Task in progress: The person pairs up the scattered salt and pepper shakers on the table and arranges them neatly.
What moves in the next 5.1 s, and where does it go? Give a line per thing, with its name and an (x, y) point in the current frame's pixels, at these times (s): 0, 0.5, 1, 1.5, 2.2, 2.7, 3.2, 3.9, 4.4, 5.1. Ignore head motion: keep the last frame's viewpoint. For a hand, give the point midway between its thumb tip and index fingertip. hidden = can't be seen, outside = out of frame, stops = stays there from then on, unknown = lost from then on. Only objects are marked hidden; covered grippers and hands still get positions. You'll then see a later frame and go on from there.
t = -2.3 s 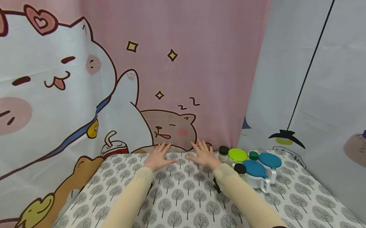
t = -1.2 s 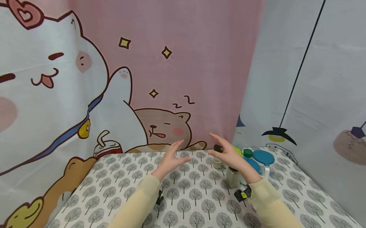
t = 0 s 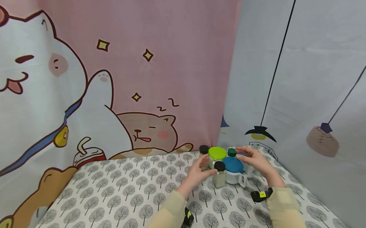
left hand: (216, 162) (221, 165) (223, 168) (224, 171) (220, 175) (219, 176) (219, 176) (220, 177) (220, 176) (220, 171)
right hand: (241, 152) (255, 146) (252, 154) (244, 159) (242, 161) (240, 171) (236, 171) (234, 171) (234, 168) (234, 168)

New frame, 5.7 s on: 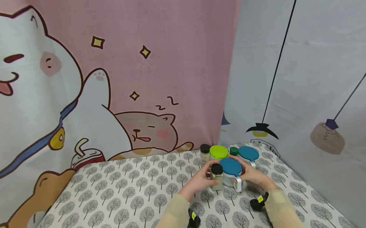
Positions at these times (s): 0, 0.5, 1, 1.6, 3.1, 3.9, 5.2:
square glass shaker with black cap: (217, 177) (217, 177) (216, 175) (215, 173) (199, 162) (196, 161) (192, 160)
white seasoning pot with blue lid and handle: (230, 173) (231, 172) (230, 170) (229, 168) (223, 159) (219, 158) (212, 159)
left hand: (223, 172) (224, 171) (223, 170) (221, 167) (206, 156) (203, 155) (198, 154)
right hand: (236, 167) (236, 167) (234, 165) (233, 162) (227, 154) (224, 153) (218, 153)

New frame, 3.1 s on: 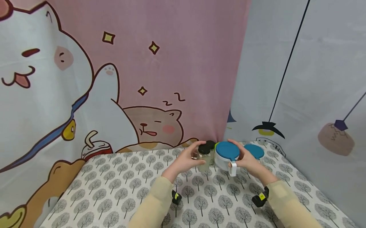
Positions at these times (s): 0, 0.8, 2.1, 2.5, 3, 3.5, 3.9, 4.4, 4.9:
square glass shaker with black cap: (204, 158) (201, 157) (197, 156) (195, 157) (193, 157) (189, 158) (187, 157) (181, 157) (177, 157)
white seasoning pot with blue lid and handle: (227, 156) (223, 155) (217, 156) (215, 156) (214, 156) (208, 157) (206, 156) (201, 157) (197, 156)
left hand: (210, 152) (208, 152) (203, 150) (201, 151) (199, 151) (195, 152) (193, 151) (187, 150) (183, 151)
right hand: (232, 151) (229, 151) (222, 150) (220, 150) (219, 151) (212, 152) (211, 151) (206, 151) (202, 150)

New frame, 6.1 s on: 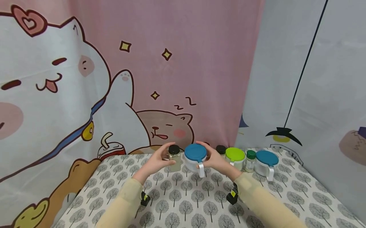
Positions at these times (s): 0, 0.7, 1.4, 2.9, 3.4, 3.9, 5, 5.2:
square glass shaker with black cap: (174, 159) (170, 159) (163, 160) (148, 161) (145, 160) (141, 161) (131, 163) (131, 163)
white seasoning pot with blue lid and handle: (195, 158) (189, 159) (184, 160) (170, 160) (169, 160) (162, 162) (155, 162) (154, 163)
left hand: (180, 153) (175, 153) (167, 155) (152, 156) (149, 155) (145, 156) (135, 158) (135, 159)
right hand: (200, 154) (194, 155) (188, 155) (174, 156) (173, 155) (166, 158) (159, 159) (158, 159)

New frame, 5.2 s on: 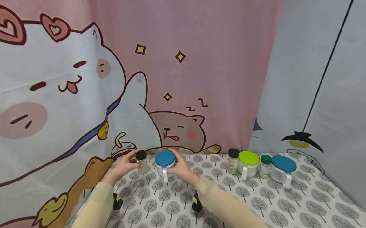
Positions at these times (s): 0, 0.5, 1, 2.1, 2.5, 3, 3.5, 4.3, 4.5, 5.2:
square glass shaker with black cap: (142, 163) (139, 165) (137, 167) (135, 168) (135, 168) (134, 169) (133, 169) (133, 171) stops
white seasoning pot with blue lid and handle: (165, 163) (165, 165) (161, 167) (157, 167) (156, 168) (154, 170) (151, 171) (150, 173) stops
left hand: (147, 158) (143, 161) (142, 162) (138, 163) (138, 163) (136, 163) (136, 164) (137, 167) stops
right hand: (170, 159) (169, 161) (165, 163) (161, 164) (161, 164) (159, 166) (157, 168) (155, 170) stops

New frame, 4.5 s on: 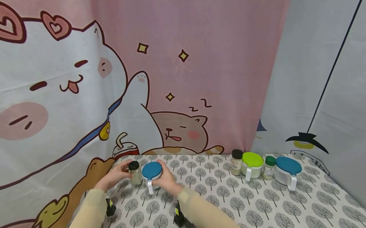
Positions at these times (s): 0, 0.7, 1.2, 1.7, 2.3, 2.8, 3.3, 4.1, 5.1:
left hand: (138, 169) (139, 171) (137, 171) (133, 166) (142, 146) (175, 146) (204, 150) (231, 155) (239, 155)
right hand: (157, 171) (157, 173) (157, 173) (163, 170) (179, 160) (201, 156) (226, 153) (269, 143) (311, 157)

